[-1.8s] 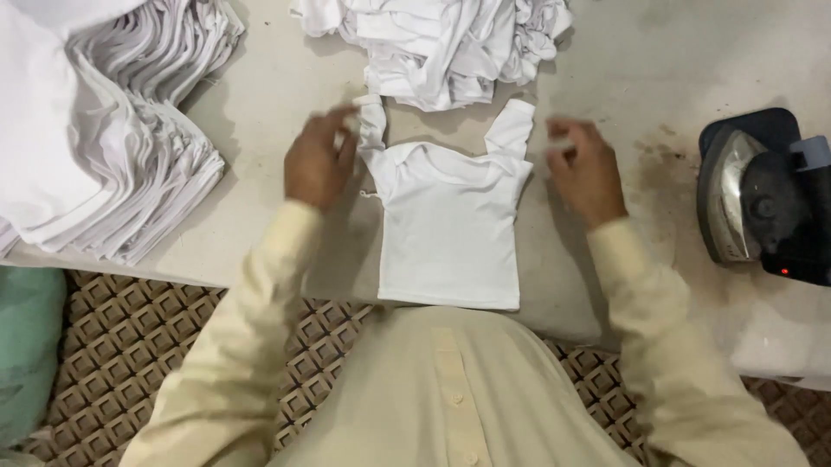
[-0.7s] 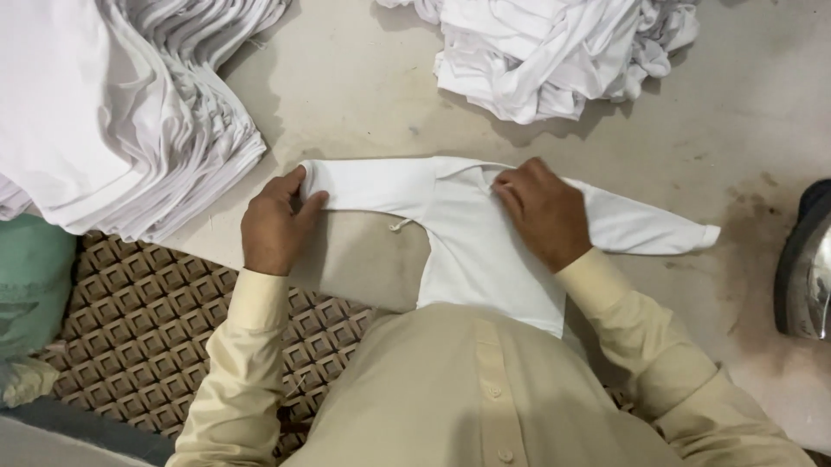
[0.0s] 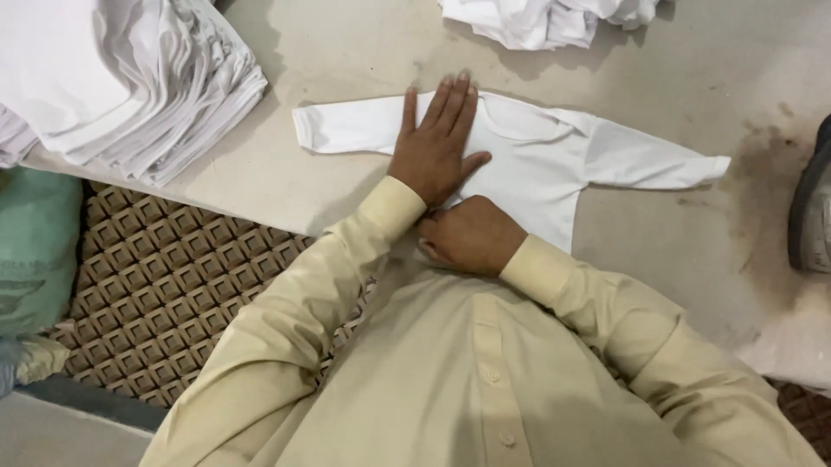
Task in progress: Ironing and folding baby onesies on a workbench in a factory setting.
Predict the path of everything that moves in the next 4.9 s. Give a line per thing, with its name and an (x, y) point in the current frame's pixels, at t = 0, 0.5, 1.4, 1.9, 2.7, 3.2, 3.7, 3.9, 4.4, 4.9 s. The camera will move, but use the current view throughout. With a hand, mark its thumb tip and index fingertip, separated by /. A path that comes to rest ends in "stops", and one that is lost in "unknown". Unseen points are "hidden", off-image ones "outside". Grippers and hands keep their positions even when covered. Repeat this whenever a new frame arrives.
white long-sleeved baby shirt: (513, 175) (505, 185) (523, 179) (519, 181) (513, 167) (505, 180) (505, 180) (505, 180) (505, 180) (499, 190)
steam iron: (815, 208) (815, 208) (815, 208) (815, 208) (815, 208) (815, 208) (673, 196) (603, 173) (587, 127) (515, 127)
left hand: (491, 151)/(474, 90) (469, 252)/(476, 214) (571, 110)/(556, 126) (557, 112)/(559, 105) (617, 170)/(605, 106) (612, 173)/(607, 102) (597, 172)/(596, 97) (492, 133)/(490, 85) (485, 147)/(463, 92) (319, 131)/(316, 114)
right hand: (425, 261)/(433, 249) (559, 260)/(559, 246) (711, 164)/(726, 145) (736, 167)/(748, 142) (689, 156)/(702, 134) (815, 163)/outside (703, 181)/(707, 145) (616, 150)/(622, 116) (587, 70)/(598, 38) (498, 110)/(495, 75)

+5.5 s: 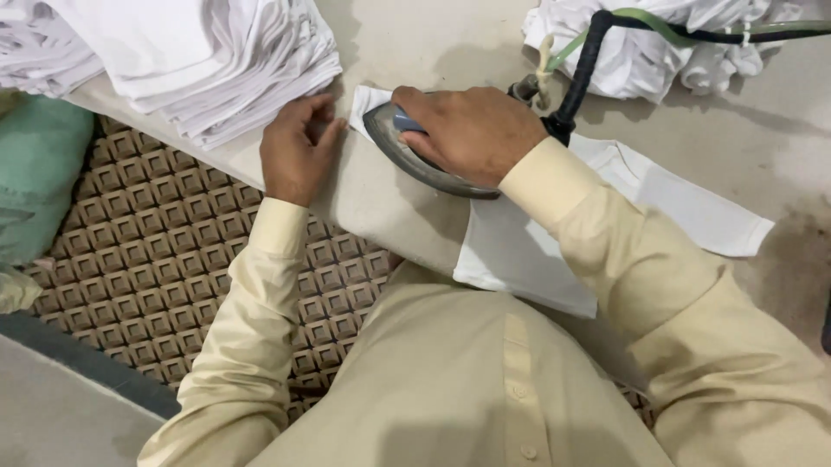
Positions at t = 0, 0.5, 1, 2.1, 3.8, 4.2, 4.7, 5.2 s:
white long-sleeved baby shirt: (535, 223) (535, 223) (535, 223) (535, 223) outside outside stops
white long-sleeved baby shirt: hidden hidden hidden hidden hidden hidden outside (600, 23)
steam iron: (435, 140) (366, 154) (461, 223) (674, 357) hidden hidden (794, 364) (794, 364)
left hand: (340, 121)/(331, 96) (314, 119)/(303, 103) (331, 122)/(314, 103) (540, 266)/(548, 200) outside outside (223, 154)/(201, 122) (398, 243)/(407, 223)
right hand: (411, 141)/(408, 105) (377, 122)/(379, 89) (513, 196)/(541, 165) (650, 310)/(646, 289) outside (388, 132)/(373, 83) outside unknown

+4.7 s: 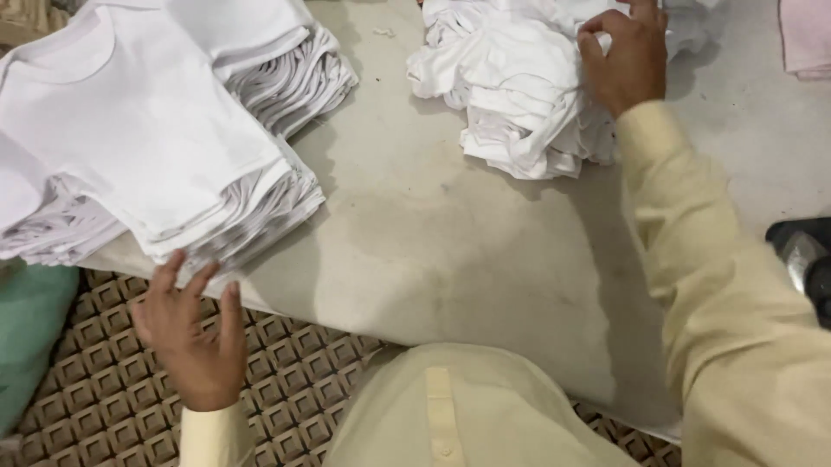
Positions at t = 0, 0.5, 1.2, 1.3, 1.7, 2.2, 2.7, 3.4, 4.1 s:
white long-sleeved baby shirt: (571, 39) (509, 137) (430, 261) (427, 262) (412, 265) (401, 277) (405, 290) (505, 389) (549, 275)
left hand: (234, 286)/(215, 264) (393, 331)/(397, 313) (396, 322)/(398, 317) (384, 323)/(385, 320) (361, 313)/(369, 308) (375, 353)/(371, 327) (336, 333)/(339, 325) (401, 306)/(417, 319) (479, 341)/(484, 321)

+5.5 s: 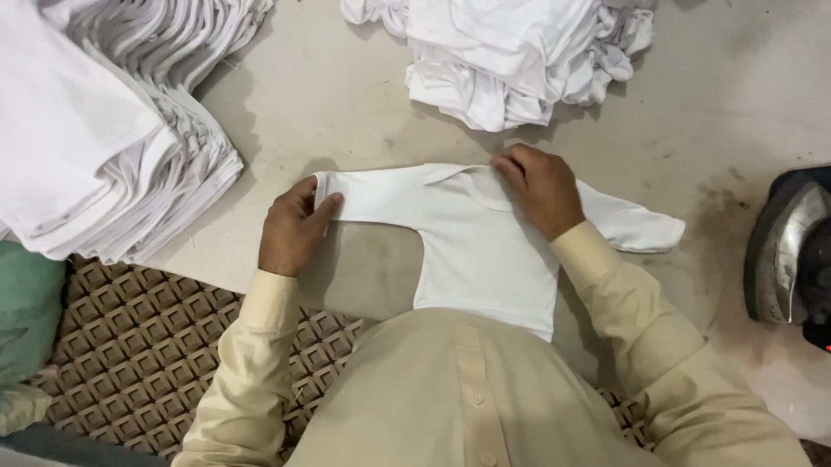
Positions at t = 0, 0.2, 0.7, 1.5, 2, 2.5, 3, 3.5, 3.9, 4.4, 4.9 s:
steam iron: (795, 257) (795, 257) (795, 257) (795, 257) (795, 257) (795, 257) (795, 257) (795, 257) (795, 257) (638, 253) (556, 201)
left hand: (337, 197)/(328, 182) (340, 203)/(325, 188) (327, 222)/(296, 190) (462, 343)/(469, 298) (537, 199)/(554, 181) (537, 178)/(529, 186) (538, 174)/(530, 171) (587, 241)/(577, 182) (584, 244)/(573, 184) (560, 235)/(554, 181) (467, 208)/(463, 171)
right hand: (483, 169)/(487, 169) (470, 205)/(464, 192) (464, 213)/(461, 181) (523, 340)/(529, 324) (674, 229)/(696, 209) (673, 238)/(684, 207) (674, 233)/(676, 212) (590, 228)/(613, 195) (750, 230)/(802, 195) (658, 245)/(660, 216) (547, 163)/(573, 141)

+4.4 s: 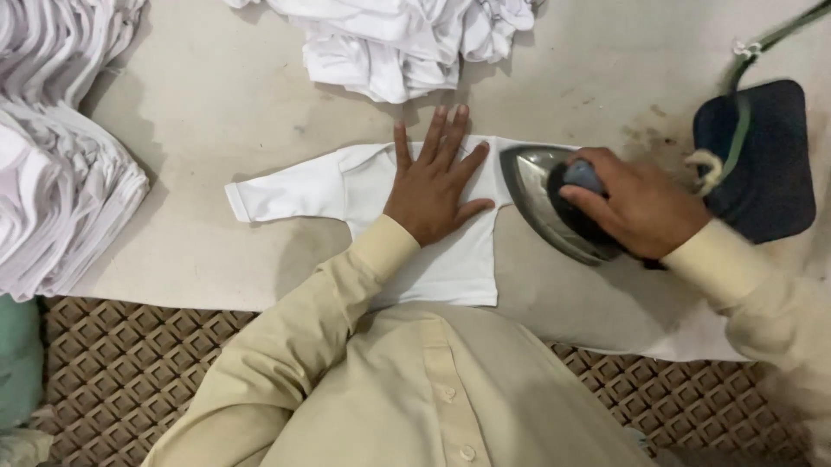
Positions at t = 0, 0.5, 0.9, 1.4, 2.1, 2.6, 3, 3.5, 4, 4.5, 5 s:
white long-sleeved baby shirt: (422, 221) (422, 221) (422, 221) (427, 227) (425, 222) (425, 222) (425, 222) (425, 222) (425, 222) (284, 243) outside
steam iron: (574, 204) (466, 164) (411, 189) (338, 180) (212, 231) (316, 249) (365, 340) (516, 331) (752, 194) (676, 233) (676, 233)
left hand: (488, 197)/(474, 142) (391, 183)/(382, 145) (266, 200)/(228, 177) (242, 209)/(229, 182) (175, 233)/(155, 217) (187, 229)/(163, 220) (191, 230)/(170, 221) (430, 284)/(409, 222) (335, 209)/(305, 179) outside outside
right hand: (579, 192)/(582, 162) (449, 123)/(475, 96) (400, 185)/(405, 144) (344, 193)/(337, 160) (208, 209)/(223, 181) (344, 169)/(374, 141) (382, 346)/(378, 301) (551, 286)/(549, 266) outside/(800, 154) (467, 179)/(468, 157) outside

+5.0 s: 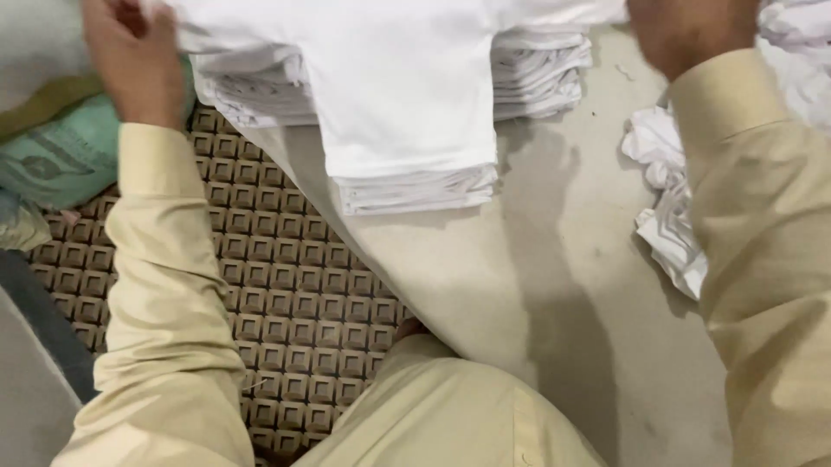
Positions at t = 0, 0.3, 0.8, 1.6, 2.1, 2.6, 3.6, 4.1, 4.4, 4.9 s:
white long-sleeved baby shirt: (400, 65) (389, 85) stops
white long-sleeved baby shirt: hidden hidden (811, 205) (646, 353) (581, 329) (549, 349) outside (688, 398) (647, 405) (644, 398)
left hand: (162, 13)/outside (282, 83)/(275, 55) (490, 292)/(498, 285) (600, 342)/(594, 318) (509, 354)/(530, 325) (487, 354)/(498, 332) (628, 351)/(645, 364) (574, 411)/(590, 405) (580, 379)/(581, 375) (546, 262)/(523, 253)
right hand: (675, 3)/(663, 30) (500, 238)/(499, 203) (763, 233)/(761, 234) (719, 461)/(729, 453) (583, 386)/(588, 375) (532, 423)/(534, 407) outside outside outside outside

